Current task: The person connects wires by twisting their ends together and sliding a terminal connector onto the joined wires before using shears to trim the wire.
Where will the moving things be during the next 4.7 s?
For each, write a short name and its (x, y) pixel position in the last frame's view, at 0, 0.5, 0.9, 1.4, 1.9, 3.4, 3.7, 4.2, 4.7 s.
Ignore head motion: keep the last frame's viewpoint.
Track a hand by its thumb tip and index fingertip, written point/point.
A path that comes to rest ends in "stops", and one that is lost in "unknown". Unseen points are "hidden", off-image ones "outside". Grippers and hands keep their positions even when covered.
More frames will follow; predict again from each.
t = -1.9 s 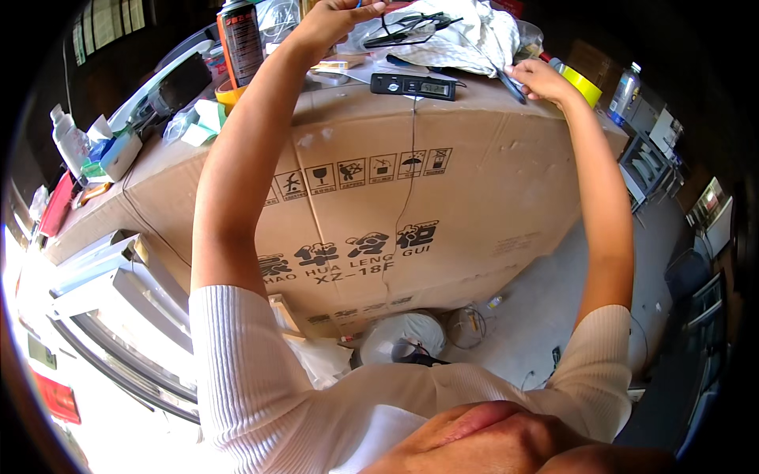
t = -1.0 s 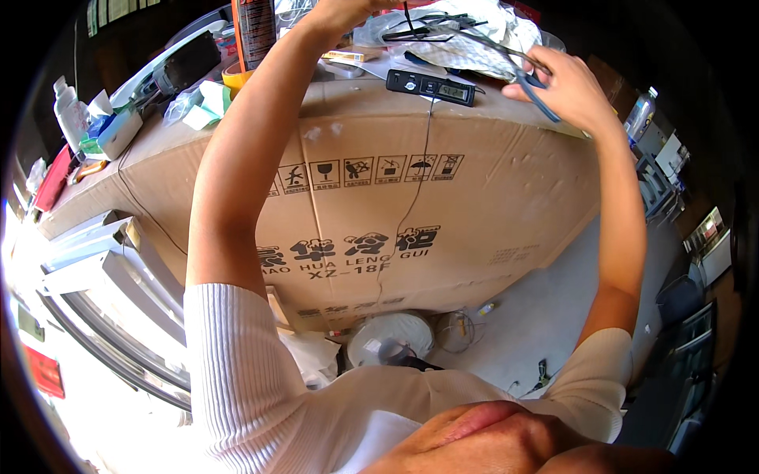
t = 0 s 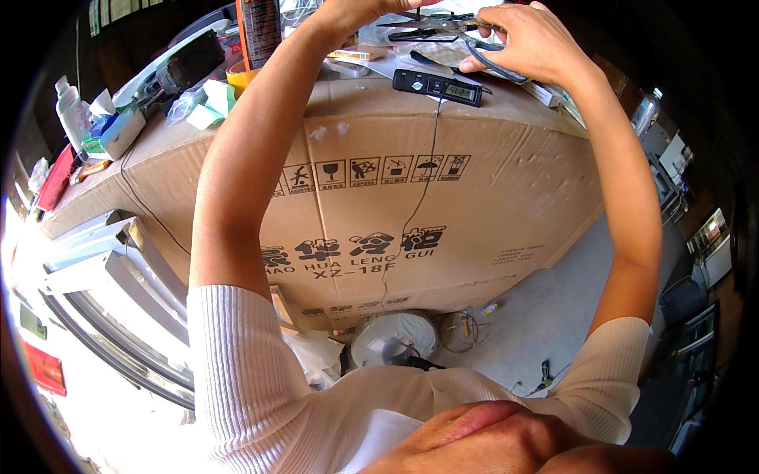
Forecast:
blue-gray handled shears: (470, 38) (481, 42) (597, 128) (562, 116) (560, 125) hidden hidden hidden hidden
thin blue wire: hidden hidden hidden (405, 127) (402, 237) (440, 299) (444, 309) (433, 302) (444, 303)
black heat-shrink sleeve: (419, 11) (417, 11) (450, 49) (504, 132) (462, 224) (501, 295) (503, 301) hidden hidden
left hand: outside/(417, 1) outside outside (484, 148)/(489, 139) (447, 230)/(452, 248) (477, 308)/(476, 305) (450, 282)/(474, 284) (450, 299)/(449, 273) (424, 287)/(424, 279)
right hand: (472, 65)/(503, 37) (484, 57)/(511, 40) (585, 134)/(602, 129) (566, 115)/(556, 99) (551, 104)/(549, 99) (511, 290)/(509, 280) (515, 291)/(506, 284) (456, 319)/(459, 309) (460, 311)/(462, 309)

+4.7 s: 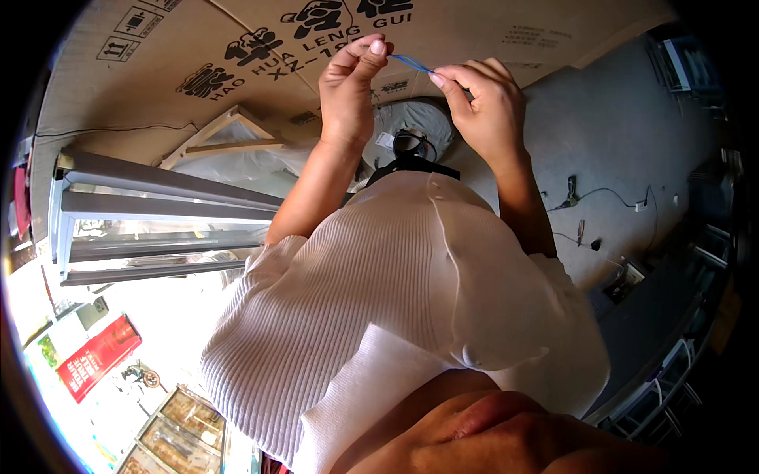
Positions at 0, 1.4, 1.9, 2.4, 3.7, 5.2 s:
thin blue wire: (414, 65) (460, 63) (458, 64) (462, 64) (462, 65) (435, 67)
left hand: (379, 47)/(380, 38) (436, 91)/(446, 95) (427, 94)/(446, 105) (434, 91)/(427, 86) (445, 95)/(449, 95) (422, 97)/(416, 93)
right hand: (441, 77)/(444, 74) (452, 75)/(443, 66) (451, 75)/(442, 68) (458, 71)/(459, 63) (461, 77)/(458, 69) (444, 78)/(437, 70)

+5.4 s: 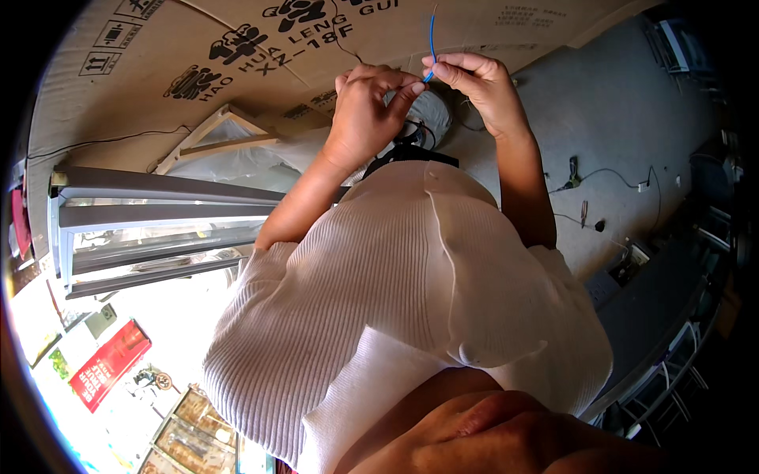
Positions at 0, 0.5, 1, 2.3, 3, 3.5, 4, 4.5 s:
thin blue wire: (433, 60) (447, 65) (433, 68) (430, 105) (418, 104) (438, 102) (432, 108) (431, 84)
left hand: (417, 89)/(416, 84) (427, 93)/(431, 95) (424, 102)/(417, 95) (404, 57)/(410, 58) (397, 57)/(407, 57) (390, 51)/(408, 46) (386, 56)/(397, 59) (392, 65)/(387, 61)
right hand: (438, 68)/(428, 62) (453, 65)/(442, 65) (434, 68)/(426, 69) (424, 90)/(419, 90) (422, 103)/(422, 99) (444, 99)/(430, 111) (441, 105)/(430, 118) (451, 93)/(452, 88)

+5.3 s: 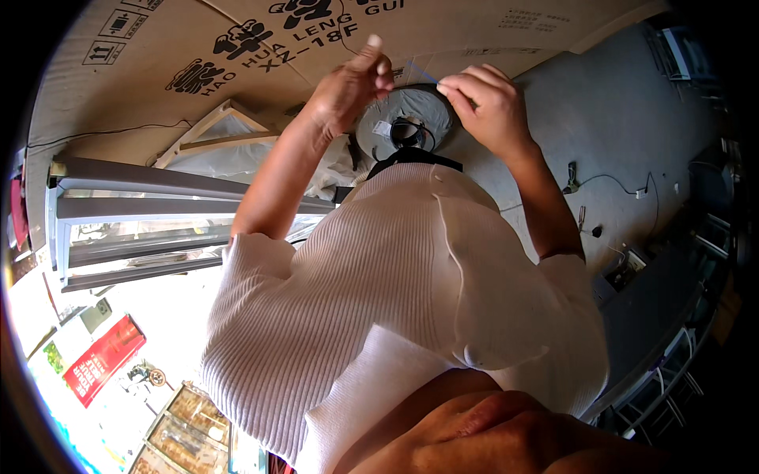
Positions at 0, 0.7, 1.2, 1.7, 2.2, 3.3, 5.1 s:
thin blue wire: (431, 78) (414, 76) (435, 80) (434, 76) (432, 77) (432, 73) (428, 84)
black heat-shrink sleeve: hidden (462, 79) (467, 76) (463, 65) (460, 67) (446, 73) (446, 83)
left hand: (376, 45)/(387, 70) (410, 65)/(421, 72) (434, 81)/(440, 81) (432, 80)/(437, 76) (431, 81)/(436, 76) (430, 80)/(428, 74) (432, 93)/(424, 73)
right hand: (448, 88)/(451, 86) (470, 69)/(457, 43) (488, 62)/(474, 49) (483, 60)/(479, 52) (480, 61)/(475, 51) (457, 75)/(461, 68) (458, 81)/(459, 75)

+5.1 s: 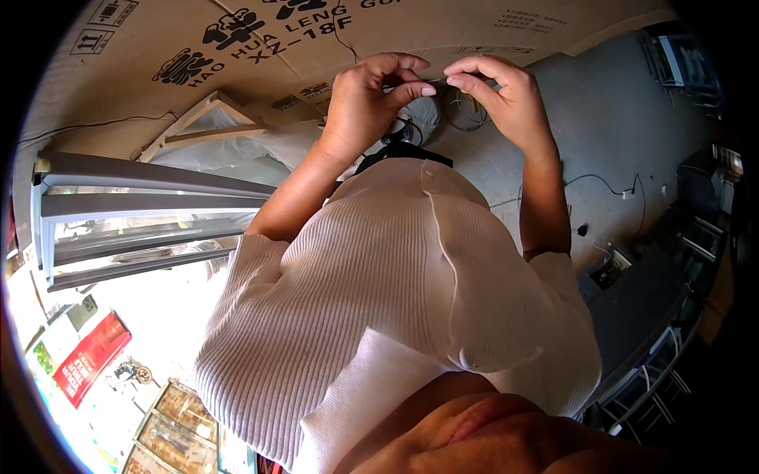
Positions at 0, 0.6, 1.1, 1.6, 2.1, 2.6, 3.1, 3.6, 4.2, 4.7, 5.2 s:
black heat-shrink sleeve: (444, 81) (446, 82) (439, 88) (462, 70) (458, 74) (472, 61) (465, 53) (465, 57) (461, 62) (467, 65) (448, 46)
left hand: (428, 90)/(421, 69) (426, 90)/(420, 70) (430, 96)/(424, 69) (398, 74)/(402, 72) (405, 83)/(411, 78) (411, 86)/(420, 81) (417, 83)/(423, 78) (423, 84)/(428, 76) (418, 83)/(422, 77) (410, 83)/(423, 83) (416, 87)/(421, 82)
right hand: (456, 79)/(457, 73) (456, 84)/(450, 74) (451, 88)/(448, 80) (466, 71)/(465, 65) (453, 78)/(453, 71) (461, 72)/(453, 62) (454, 64)/(440, 60) (449, 67)/(436, 66) (447, 71)/(434, 67) (441, 74)/(433, 68) (442, 73)/(442, 57)

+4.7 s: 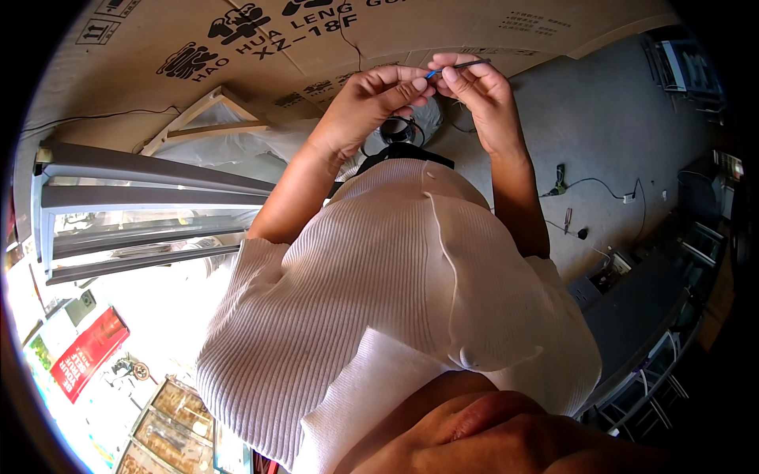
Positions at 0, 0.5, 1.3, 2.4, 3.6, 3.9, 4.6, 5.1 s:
thin blue wire: (432, 76) (431, 72) (428, 69) (424, 61) (430, 71) (415, 56) (433, 72) (443, 68)
black heat-shrink sleeve: (472, 64) (454, 44) hidden (447, 45) (444, 37) (443, 35) (477, 39) (493, 38)
left hand: (415, 80)/(428, 81) (421, 84)/(426, 80) (415, 77)/(424, 78) (417, 73)/(422, 70) (421, 81)/(420, 77) (413, 69)/(413, 64) (402, 60)/(416, 68) (430, 90)/(440, 91)
right hand: (446, 72)/(438, 66) (447, 71)/(448, 55) (454, 72)/(449, 69) (452, 68)/(454, 59) (451, 66)/(451, 64) (450, 56)/(456, 53) (460, 53)/(451, 52) (467, 49)/(459, 49)

